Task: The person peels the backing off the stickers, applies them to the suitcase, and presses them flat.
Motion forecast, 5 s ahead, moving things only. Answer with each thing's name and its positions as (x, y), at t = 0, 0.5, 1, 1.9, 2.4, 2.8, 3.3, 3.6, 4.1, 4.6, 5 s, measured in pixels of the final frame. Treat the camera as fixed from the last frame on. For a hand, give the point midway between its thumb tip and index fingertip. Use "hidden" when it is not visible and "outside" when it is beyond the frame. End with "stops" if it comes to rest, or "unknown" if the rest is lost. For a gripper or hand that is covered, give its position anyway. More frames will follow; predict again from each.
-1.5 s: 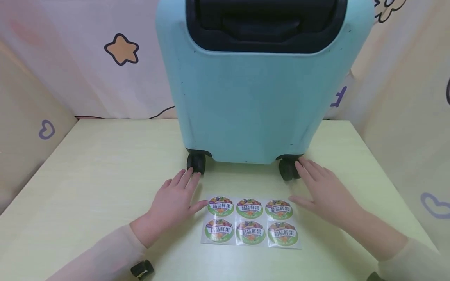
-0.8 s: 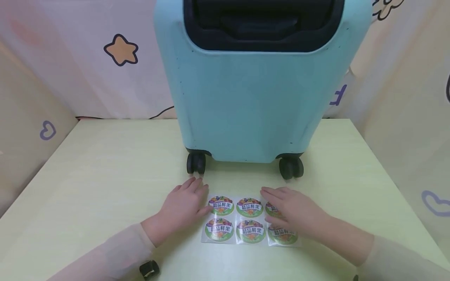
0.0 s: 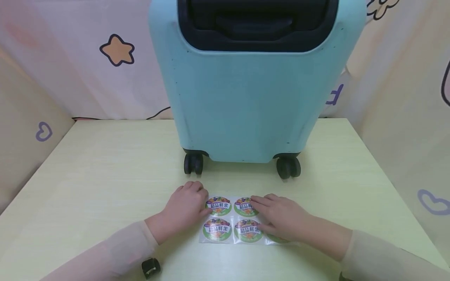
white sticker backing sheet: (248, 219) (248, 219) (247, 219) (250, 213) (254, 207) (257, 208) (258, 212) (258, 212) (255, 209) (251, 211) (251, 210)
oval fruit sticker: (218, 206) (218, 206) (219, 203) (225, 193) (227, 190) (229, 191) (228, 193) (228, 192) (229, 194) (234, 187) (241, 179)
oval fruit sticker: (217, 229) (217, 229) (216, 228) (222, 220) (228, 218) (232, 218) (233, 220) (233, 220) (231, 220) (226, 221) (222, 221)
left hand: (211, 201) (210, 201) (215, 199) (218, 199) (222, 199) (227, 198) (228, 198) (227, 198) (223, 199) (218, 200) (215, 201)

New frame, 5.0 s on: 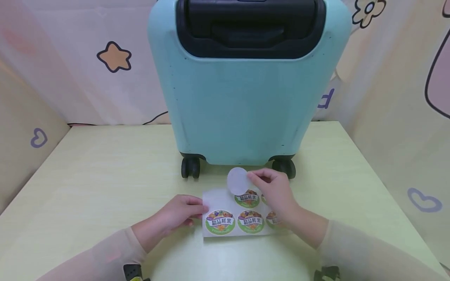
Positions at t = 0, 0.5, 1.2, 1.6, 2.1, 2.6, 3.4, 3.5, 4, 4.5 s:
oval fruit sticker: (238, 181) (241, 180) (236, 186) (234, 176) (227, 167) (227, 166) (220, 126) (217, 121) (195, 95) (189, 85)
left hand: (212, 203) (202, 199) (228, 183) (229, 179) (221, 170) (217, 166) (170, 102) (167, 97) (166, 82) (170, 78)
right hand: (248, 174) (251, 171) (240, 181) (235, 184) (243, 160) (243, 162) (236, 128) (234, 122) (214, 98) (207, 88)

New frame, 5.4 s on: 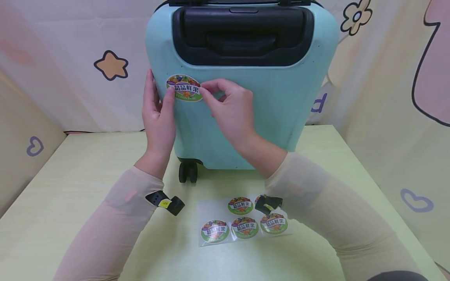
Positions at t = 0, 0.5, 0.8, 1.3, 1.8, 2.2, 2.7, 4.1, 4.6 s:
left hand: (168, 82) (168, 82) (167, 82) (184, 100) (199, 102) (200, 104) (208, 117) (161, 67) (171, 66)
right hand: (203, 92) (203, 92) (204, 93) (231, 68) (232, 76) stops

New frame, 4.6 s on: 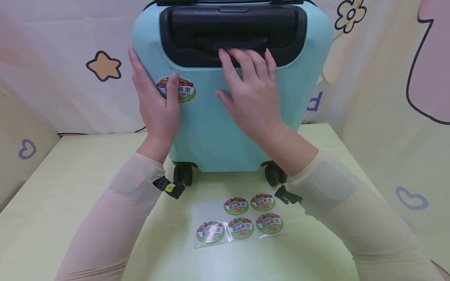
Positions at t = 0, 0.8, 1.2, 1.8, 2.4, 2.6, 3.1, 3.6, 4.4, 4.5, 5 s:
left hand: (162, 67) (165, 69) (154, 68) (159, 73) (172, 77) (165, 76) (156, 80) (167, 84) (160, 109) (165, 127) (187, 192)

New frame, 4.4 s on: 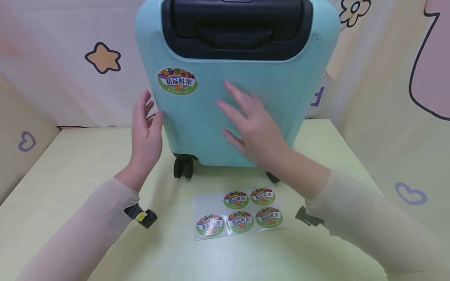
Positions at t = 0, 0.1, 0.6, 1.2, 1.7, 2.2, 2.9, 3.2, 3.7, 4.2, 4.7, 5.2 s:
oval fruit sticker: (210, 226) (210, 226) (210, 226) (211, 225) (214, 218) (218, 210) (224, 212) (227, 211) (229, 200) (233, 191) (229, 178) (228, 163)
left hand: (161, 103) (166, 121) (188, 186) (197, 208) (211, 217) (219, 211) (221, 210) (220, 211) (209, 216) (202, 222) (219, 185) (230, 168)
right hand: (223, 119) (226, 143) (233, 205) (234, 221) (229, 217) (217, 213) (224, 207) (227, 204) (237, 190) (243, 179) (238, 173) (230, 172)

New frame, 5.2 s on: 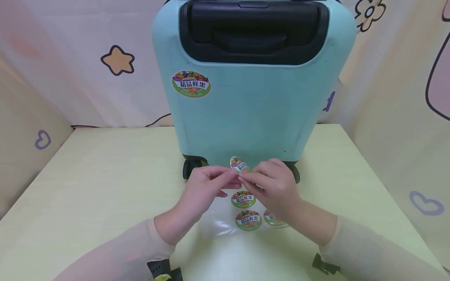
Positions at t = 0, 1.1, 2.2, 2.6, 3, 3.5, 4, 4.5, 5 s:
oval fruit sticker: (240, 166) (250, 103) (239, 89) stops
left hand: (240, 171) (190, 98) (197, 78) (197, 77) (197, 78) (203, 79) (231, 81) (234, 79) (231, 72)
right hand: (240, 175) (270, 106) (258, 94) (257, 94) (257, 93) (265, 66) (251, 78) stops

